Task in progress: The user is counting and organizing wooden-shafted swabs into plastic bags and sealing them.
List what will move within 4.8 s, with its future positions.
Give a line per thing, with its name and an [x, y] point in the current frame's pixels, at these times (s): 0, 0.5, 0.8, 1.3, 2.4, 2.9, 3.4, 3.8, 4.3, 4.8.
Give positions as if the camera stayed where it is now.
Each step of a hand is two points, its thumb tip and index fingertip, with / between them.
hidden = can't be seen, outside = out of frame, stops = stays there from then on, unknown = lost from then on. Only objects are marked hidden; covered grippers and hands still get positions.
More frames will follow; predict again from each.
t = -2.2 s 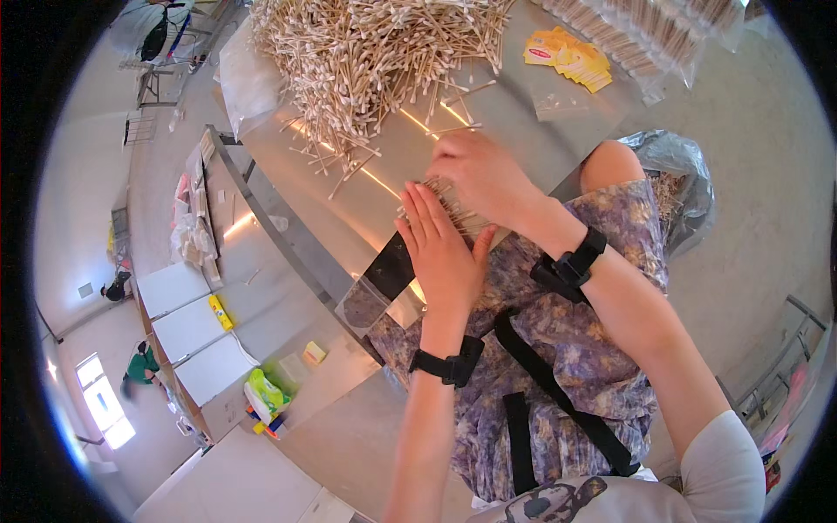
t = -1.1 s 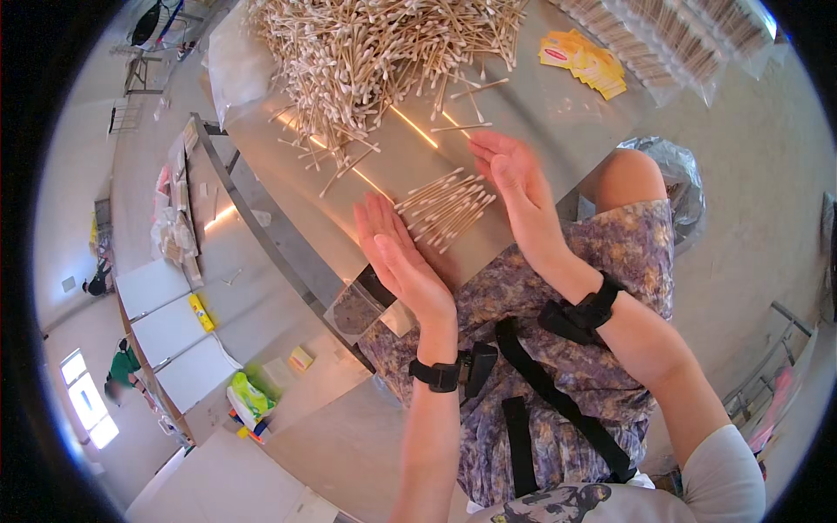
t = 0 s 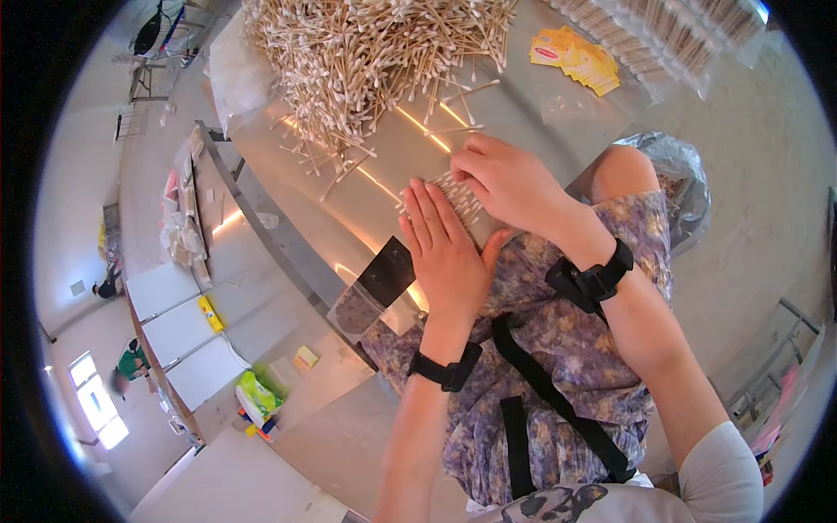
row of wooden cotton swabs: [449, 204] [446, 202] [444, 212] [443, 202] stops
single wooden cotton swab: hidden [499, 165] [680, 193] hidden hidden hidden hidden hidden hidden hidden
left hand: [503, 228]/[429, 187] [499, 222]/[424, 183] [482, 230]/[407, 192] [505, 232]/[427, 189] [355, 227]/[354, 189] [489, 219]/[410, 177] [491, 223]/[414, 181] [486, 240]/[387, 211] [492, 230]/[408, 196] [494, 224]/[413, 191]
right hand: [469, 177]/[466, 174] [545, 166]/[538, 151] [706, 206]/[710, 190] [453, 155]/[447, 129] [458, 138]/[423, 137] [493, 119]/[451, 118] [484, 178]/[473, 184] [491, 187]/[482, 193] [494, 198]/[487, 201] [493, 196]/[488, 204]

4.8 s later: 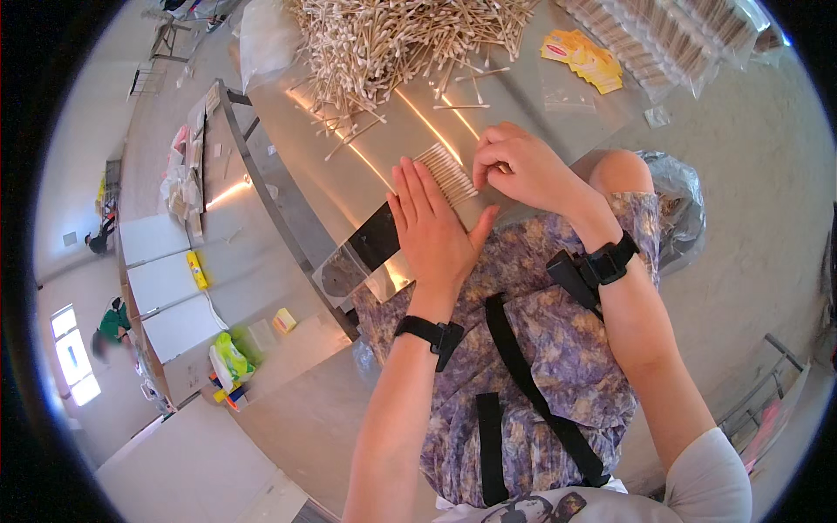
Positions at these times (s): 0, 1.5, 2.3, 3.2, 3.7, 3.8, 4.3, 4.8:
row of wooden cotton swabs: [439, 179] hidden [445, 179] [448, 181] [456, 191] [459, 200] [442, 203] [416, 211]
small bunch of cotton swabs: hidden hidden hidden hidden [432, 156] [418, 155] [439, 106] [439, 106]
right hand: [494, 175]/[488, 183] [491, 168]/[479, 171] [488, 158]/[468, 156] [475, 157]/[464, 155] [450, 155]/[450, 155] [445, 149]/[446, 146] [439, 160]/[428, 125] [409, 182]/[385, 155]

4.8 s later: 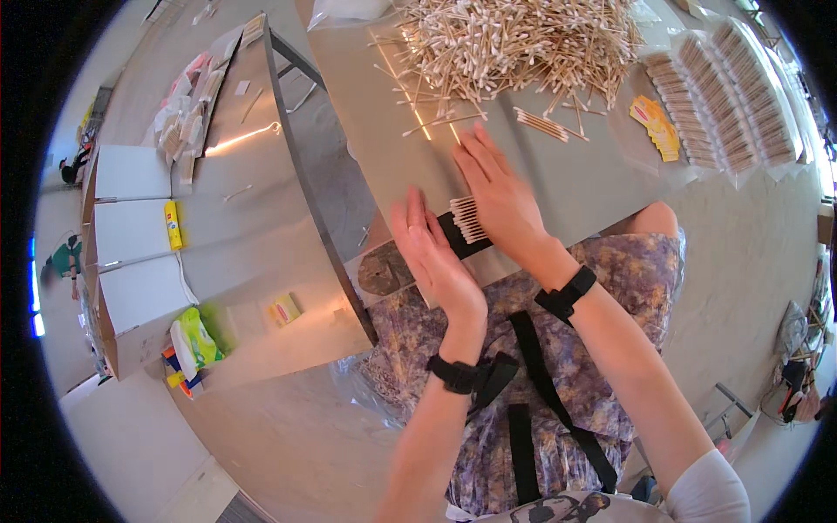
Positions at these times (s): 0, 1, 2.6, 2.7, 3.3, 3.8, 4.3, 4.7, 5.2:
row of wooden cotton swabs: [473, 217] [463, 233] [433, 244] [433, 243] [411, 255] stops
pale yellow paper card: hidden hidden hidden hidden hidden [288, 304] [288, 313] [342, 315] [365, 312]
small clear plastic bag: [381, 272] [381, 272] [402, 261] [403, 260] [383, 269] stops
left hand: [408, 228]/[398, 196] [416, 235]/[404, 199] [420, 279]/[400, 236] [421, 279]/[400, 237] [342, 278]/[310, 257] [293, 309]/[267, 302] [296, 306]/[264, 293] [358, 297]/[326, 275] [381, 298]/[350, 274]
right hand: [477, 186]/[460, 150] [450, 200]/[437, 164] [423, 214]/[408, 177] [421, 216]/[407, 179] [475, 196]/[465, 157] [552, 227]/[549, 198] [646, 128]/[653, 111] [633, 117]/[638, 101] [646, 122]/[651, 117]

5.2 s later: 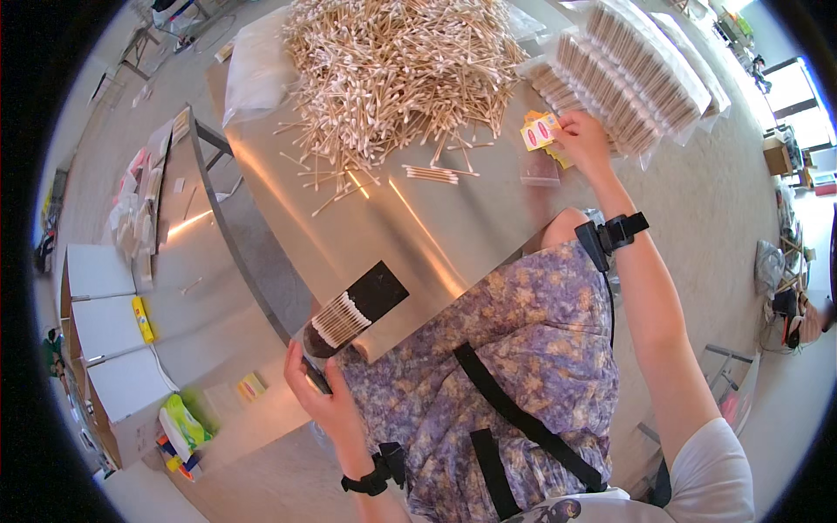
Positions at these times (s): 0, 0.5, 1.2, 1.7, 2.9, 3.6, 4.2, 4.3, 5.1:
small bunch of cotton swabs: [430, 174] [430, 174] [430, 174] [430, 174] [430, 174] [416, 196] hidden hidden hidden
yellow label card with red logo: [540, 132] [416, 339] [359, 308] [353, 306] [330, 323] stops
pale yellow paper card: [316, 377] [411, 346] hidden hidden hidden hidden hidden hidden hidden
bundle of wooden cotton swabs: hidden hidden hidden hidden hidden [330, 194] [407, 219] [407, 222] [401, 235]
left hand: [327, 361]/[296, 345] [420, 353]/[393, 328] [320, 324]/[290, 304] [336, 325]/[319, 303] [343, 324]/[328, 312] [336, 202]/[323, 179] [395, 237]/[396, 225] [394, 243]/[389, 227] [378, 253]/[378, 228]
right hand: [545, 134]/[550, 127] [438, 323]/[432, 311] [369, 288]/[368, 284] [365, 289]/[367, 280] [354, 293]/[344, 264] [433, 214]/[428, 206] [438, 238]/[433, 236] [439, 238]/[432, 231] [435, 224]/[427, 219]

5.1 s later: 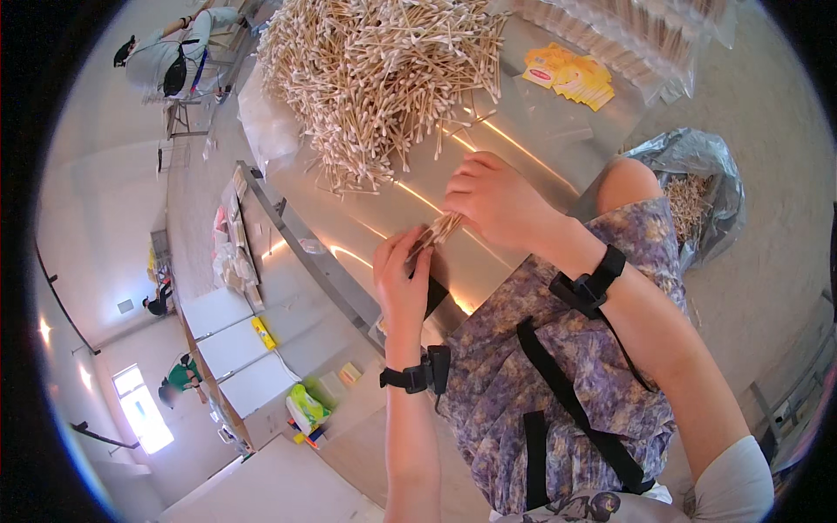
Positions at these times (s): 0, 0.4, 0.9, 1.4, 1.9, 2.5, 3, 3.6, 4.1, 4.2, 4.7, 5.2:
bundle of wooden cotton swabs: [438, 233] [455, 223] [449, 222] [446, 208] [455, 235] [451, 256] [434, 210] [453, 234] [447, 235] [450, 232] [481, 253] [451, 222]
left hand: [425, 251]/[417, 230] [403, 243]/[399, 234] [447, 236]/[434, 216] [484, 212]/[414, 190] [503, 254]/[435, 228] [475, 268]/[410, 243] [475, 209]/[403, 187] [515, 254]/[436, 221] [495, 272]/[407, 227] [496, 262]/[411, 220] [535, 277]/[453, 238] [499, 233]/[422, 205]
right hand: [467, 214]/[457, 212] [480, 209]/[479, 212] [485, 189]/[473, 169] [482, 177]/[472, 159] [464, 189]/[444, 175] [457, 236]/[443, 235] [472, 178]/[464, 174] [474, 197]/[464, 184] [473, 241]/[439, 190] [473, 235]/[440, 184] [482, 184]/[468, 148] [471, 207]/[456, 204]

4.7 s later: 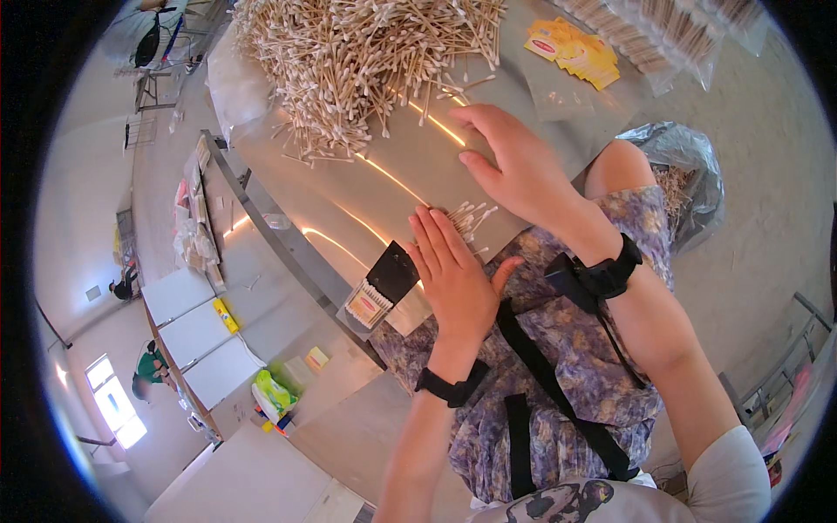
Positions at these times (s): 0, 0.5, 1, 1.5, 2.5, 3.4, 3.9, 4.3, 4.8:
bundle of wooden cotton swabs: [462, 229] [432, 193] [432, 188] [426, 197] [420, 200] [424, 203] [427, 216] stops
left hand: [518, 257]/[433, 211] [482, 209]/[400, 174] [483, 207]/[397, 174] [440, 253]/[361, 228] [424, 228]/[372, 190] [350, 235]/[340, 208] [355, 239]/[350, 205] [358, 238]/[348, 205] [363, 296]/[315, 272]
right hand: [470, 154]/[458, 113] [455, 179]/[438, 174] [464, 183]/[466, 179] [473, 214]/[473, 207] [446, 200]/[447, 190] [432, 124]/[409, 119] [449, 150]/[421, 140] [451, 147]/[417, 141] [544, 70]/[487, 74]

